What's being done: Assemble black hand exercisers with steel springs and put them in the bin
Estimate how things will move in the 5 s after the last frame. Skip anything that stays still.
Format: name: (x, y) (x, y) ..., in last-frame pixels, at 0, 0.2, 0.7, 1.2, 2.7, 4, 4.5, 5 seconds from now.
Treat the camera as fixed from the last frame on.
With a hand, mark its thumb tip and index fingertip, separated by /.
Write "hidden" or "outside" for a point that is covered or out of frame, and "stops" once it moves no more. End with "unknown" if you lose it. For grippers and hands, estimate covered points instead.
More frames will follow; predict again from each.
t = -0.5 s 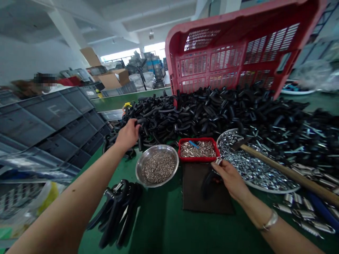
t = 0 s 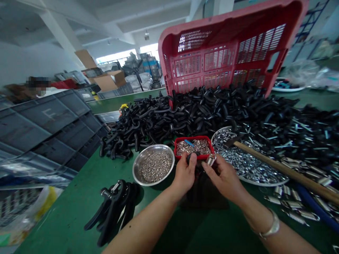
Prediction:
black hand exerciser with spring: (207, 172) (206, 172) (205, 174) (205, 175) (202, 172) (199, 179) (201, 180) (203, 179)
left hand: (193, 152)/(195, 159) (193, 153)/(194, 161) (193, 147)/(196, 155) (196, 152)/(199, 161) (217, 184)/(195, 157) (195, 149)/(192, 148) (198, 167)/(200, 167) (199, 168)/(201, 167)
right hand: (203, 165)/(205, 162) (203, 164)/(205, 163) (204, 163)/(206, 162) (203, 166)/(204, 165) (203, 161)/(198, 167) (201, 147)/(202, 148) (219, 178)/(210, 169) (220, 167)/(218, 167)

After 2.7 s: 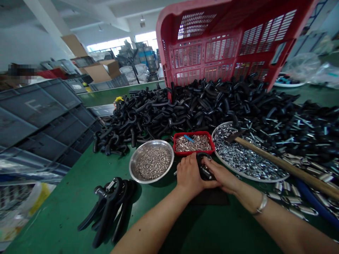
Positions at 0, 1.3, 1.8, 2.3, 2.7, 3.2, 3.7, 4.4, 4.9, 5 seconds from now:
black hand exerciser with spring: (202, 168) (199, 175) (201, 176) (203, 175) (204, 174) (204, 177) (203, 178) (204, 173) (201, 174) (201, 173)
left hand: (218, 181)/(196, 153) (195, 145)/(192, 144) (198, 163)/(201, 163) (200, 164)/(202, 163) (207, 175)/(203, 166) (213, 190)/(201, 166) (211, 190)/(201, 166) (211, 180)/(201, 178) (196, 166)/(191, 162) (195, 165)/(190, 160)
right hand: (205, 158)/(199, 163) (202, 143)/(203, 143) (220, 175)/(211, 165) (222, 164)/(220, 164) (214, 161)/(213, 163) (213, 161)/(213, 163) (213, 166)/(210, 165) (216, 173)/(211, 168) (208, 163)/(209, 164) (204, 154)/(205, 154)

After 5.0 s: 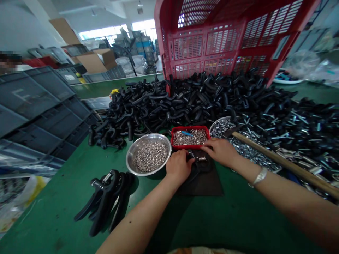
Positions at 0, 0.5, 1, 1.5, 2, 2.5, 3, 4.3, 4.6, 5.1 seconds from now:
black hand exerciser with spring: (198, 166) (197, 165) (196, 166) (196, 166) (195, 165) (188, 171) (188, 171) (199, 165) (197, 166) (192, 171)
small blue-handled tool: (186, 133) (187, 130) (215, 146) (214, 151) (221, 139) (186, 131) stops
left hand: (192, 158)/(187, 154) (192, 158)/(187, 149) (190, 157)/(187, 149) (190, 158)/(187, 149) (189, 157)/(188, 147) (160, 156)/(160, 156) (154, 151)/(154, 151) (193, 161)/(193, 161) (194, 159)/(196, 159) (195, 159)/(191, 161)
right hand: (201, 148)/(202, 148) (193, 133)/(191, 130) (205, 152)/(207, 148) (203, 153)/(206, 151) (208, 139)/(211, 137) (175, 142)/(176, 142) (160, 149)/(161, 150) (210, 157)/(207, 157) (204, 155)/(200, 154) (194, 158)/(193, 157)

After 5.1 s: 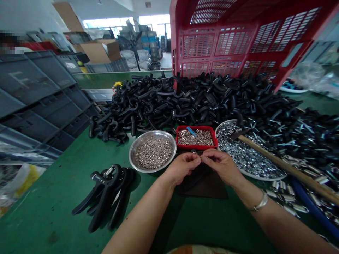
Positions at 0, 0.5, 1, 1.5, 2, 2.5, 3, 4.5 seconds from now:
black hand exerciser with spring: (201, 173) (201, 173) (198, 168) (196, 167) (191, 171) (189, 170) (189, 171) (196, 167)
left hand: (204, 160)/(199, 161) (198, 154)/(200, 153) (196, 160)/(193, 159) (193, 157)/(194, 155) (189, 153)/(188, 152) (189, 152)/(188, 153) (188, 153)/(188, 153) (194, 159)/(193, 158)
right hand: (203, 158)/(201, 158) (205, 159)/(204, 160) (204, 163)/(203, 163) (205, 165)/(203, 163) (195, 166)/(195, 169) (196, 163)/(196, 168) (195, 165)/(195, 169) (203, 163)/(202, 162)

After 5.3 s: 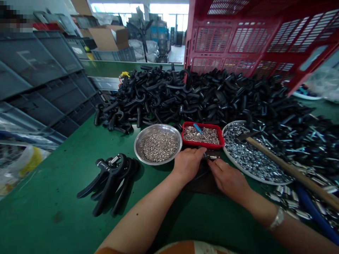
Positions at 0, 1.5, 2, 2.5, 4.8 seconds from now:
wooden-handled hammer: (282, 164) (286, 165) (270, 184) (273, 179) hidden
black hand exerciser with spring: (205, 165) (221, 164) (218, 164) (217, 166) (117, 178)
left hand: (202, 156)/(205, 148) (212, 170)/(214, 162) (208, 176)/(212, 162) (206, 176)/(212, 162) (178, 173)/(173, 161)
right hand: (214, 169)/(208, 161) (286, 172)/(288, 169) (286, 209)/(278, 184) (299, 208)/(293, 184) unknown

